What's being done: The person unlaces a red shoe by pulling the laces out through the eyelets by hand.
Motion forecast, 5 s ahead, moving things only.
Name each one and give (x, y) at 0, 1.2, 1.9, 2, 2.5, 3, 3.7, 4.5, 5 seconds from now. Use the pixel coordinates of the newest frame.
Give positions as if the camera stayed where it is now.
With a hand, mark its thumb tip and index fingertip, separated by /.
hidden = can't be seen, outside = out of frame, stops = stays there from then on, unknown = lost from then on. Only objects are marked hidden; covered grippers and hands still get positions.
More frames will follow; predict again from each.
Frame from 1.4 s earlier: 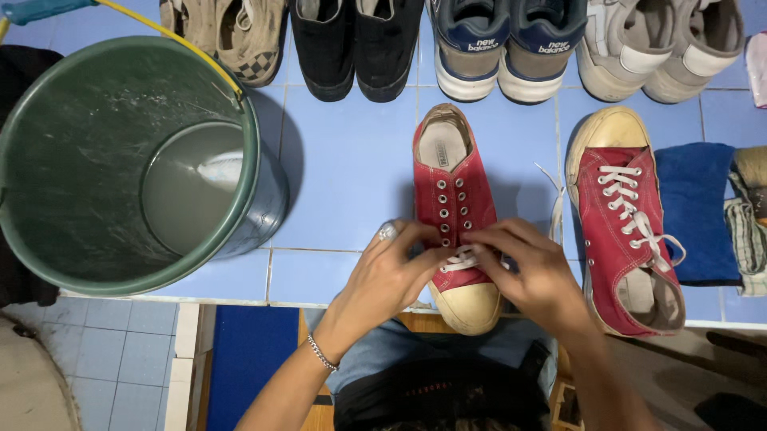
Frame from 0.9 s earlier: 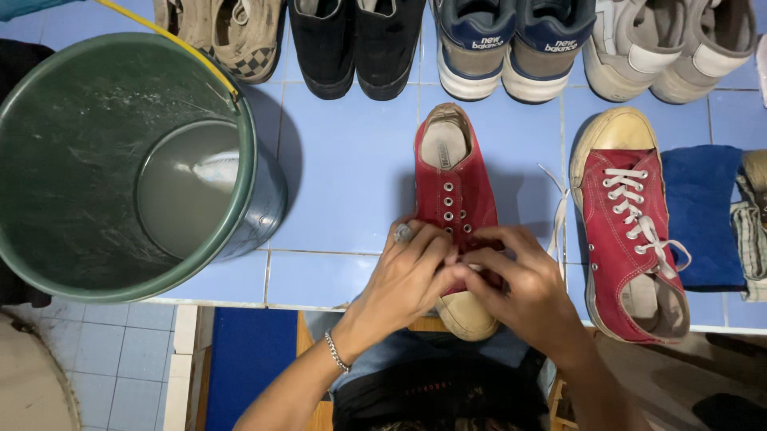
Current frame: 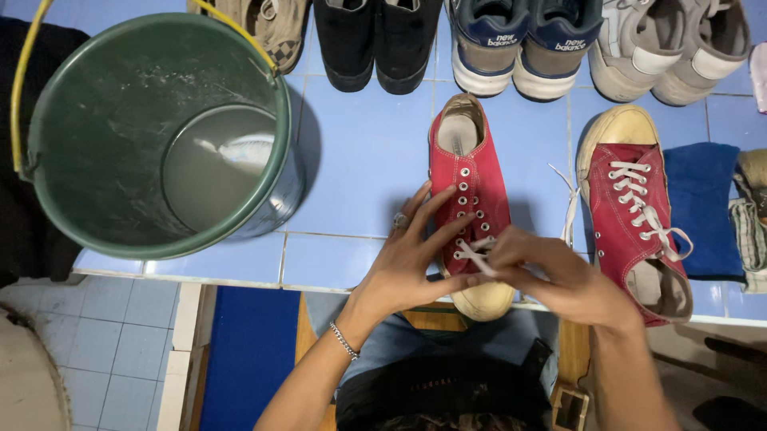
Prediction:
white shoelace: (477, 254) (479, 242) (526, 240) (534, 238) (557, 210) (528, 227) (491, 249) stops
right hand: (488, 266)/(480, 280) (451, 255)/(475, 248) (608, 207)/(592, 210) (618, 198)/(607, 198) (618, 173)/(683, 125) (581, 193)/(603, 178) (505, 248)/(487, 235) (497, 246)/(488, 217) (503, 239)/(496, 240)

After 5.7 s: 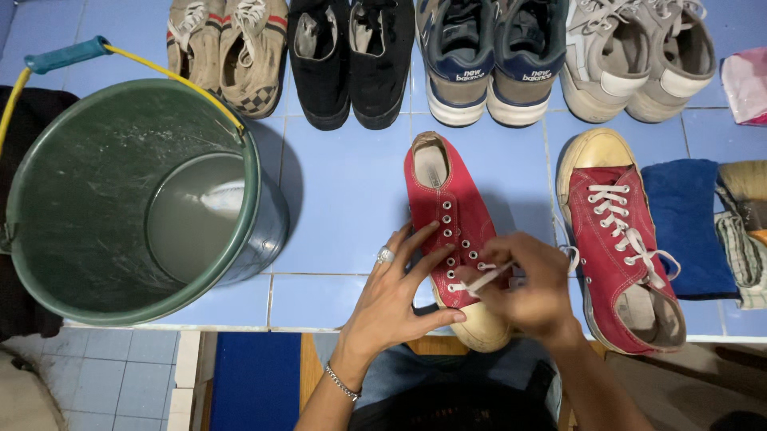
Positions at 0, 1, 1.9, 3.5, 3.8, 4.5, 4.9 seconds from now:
white shoelace: (487, 279) (517, 292) (514, 288) (532, 314) (508, 313) (501, 265) (475, 296)
left hand: (467, 321)/(453, 248) (467, 309)/(468, 239) (450, 288)/(450, 280) (442, 263)/(442, 259) (439, 250)/(440, 236) (417, 257)/(424, 251) (342, 243)/(280, 210)
right hand: (460, 271)/(480, 255) (630, 248)/(551, 285) (559, 245)/(572, 217) unknown

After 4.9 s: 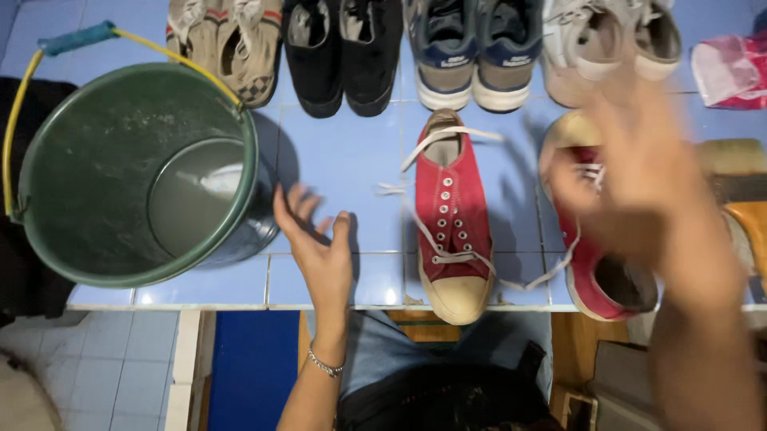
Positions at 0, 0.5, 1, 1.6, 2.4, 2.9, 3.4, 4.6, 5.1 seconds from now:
white shoelace: (467, 257) (467, 252) (469, 247) (457, 250) (467, 246) (473, 251) (471, 259) (503, 266) (489, 257)
left hand: (342, 215)/(282, 183) (425, 257)/(434, 234) (339, 233)/(313, 200) (418, 264)/(407, 229) (466, 274)/(473, 231) (467, 274)/(473, 232) (473, 279)/(471, 232) (486, 301)/(484, 251) (487, 285)/(482, 285)
right hand: (554, 148)/(568, 82) (494, 261)/(485, 251) (613, 190)/(585, 183) (480, 262)/(474, 249) (487, 258)/(477, 239) (505, 247)/(498, 248) (488, 277)/(477, 254) (522, 236)/(490, 228) (519, 236)/(498, 243)

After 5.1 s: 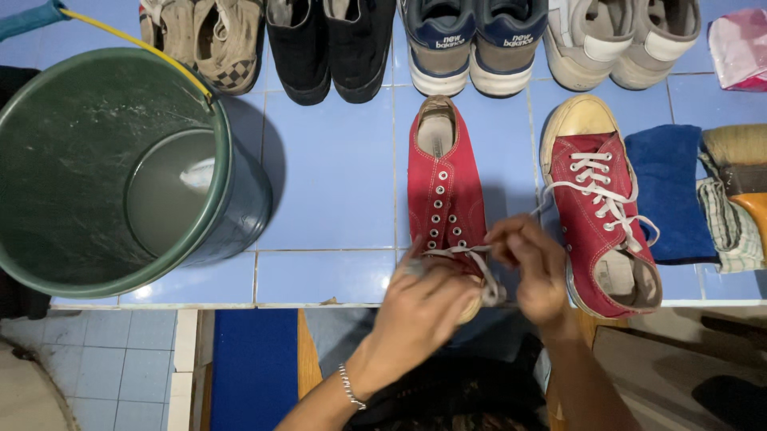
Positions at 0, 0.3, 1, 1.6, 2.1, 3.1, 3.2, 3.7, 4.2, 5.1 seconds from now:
white shoelace: (479, 261) (466, 257) (438, 240) (467, 243) (469, 254) (485, 243) (482, 245) (482, 252) (475, 235) (432, 242)
left hand: (476, 291)/(472, 290) (431, 285)/(440, 271) (354, 223)/(350, 200) (458, 265)/(453, 266) (437, 264)/(429, 262) (450, 247)/(442, 265) (435, 240)/(433, 258) (453, 283)/(423, 251) (394, 226)/(378, 245) (430, 276)/(401, 202)
right hand: (511, 236)/(489, 243) (506, 273)/(469, 263) (491, 243)/(487, 244) (470, 257)/(470, 257) (502, 231)/(482, 243) (571, 215)/(543, 246) (558, 212)/(530, 252) (585, 241)/(554, 268) (575, 213)/(578, 168) (429, 248)/(428, 240)

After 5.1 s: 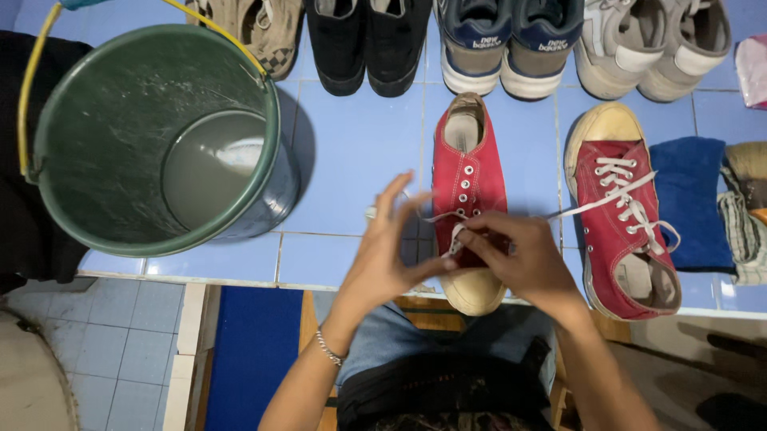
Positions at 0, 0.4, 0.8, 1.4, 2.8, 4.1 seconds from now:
red canvas sneaker: (469, 204) (472, 204) (469, 206) (467, 202) (483, 218) (470, 171)
white shoelace: (460, 232) (543, 245) (552, 241) (463, 230) (450, 273) (372, 337)
left hand: (456, 265)/(434, 191) (470, 282)/(463, 238) (468, 280)/(461, 235) (466, 279)/(459, 228) (365, 260)/(347, 258) (372, 304)/(379, 325)
right hand: (457, 238)/(455, 230) (722, 169)/(694, 177) (738, 207)/(720, 176) (467, 253)/(473, 246) (565, 283)/(570, 295) (512, 226)/(514, 178)

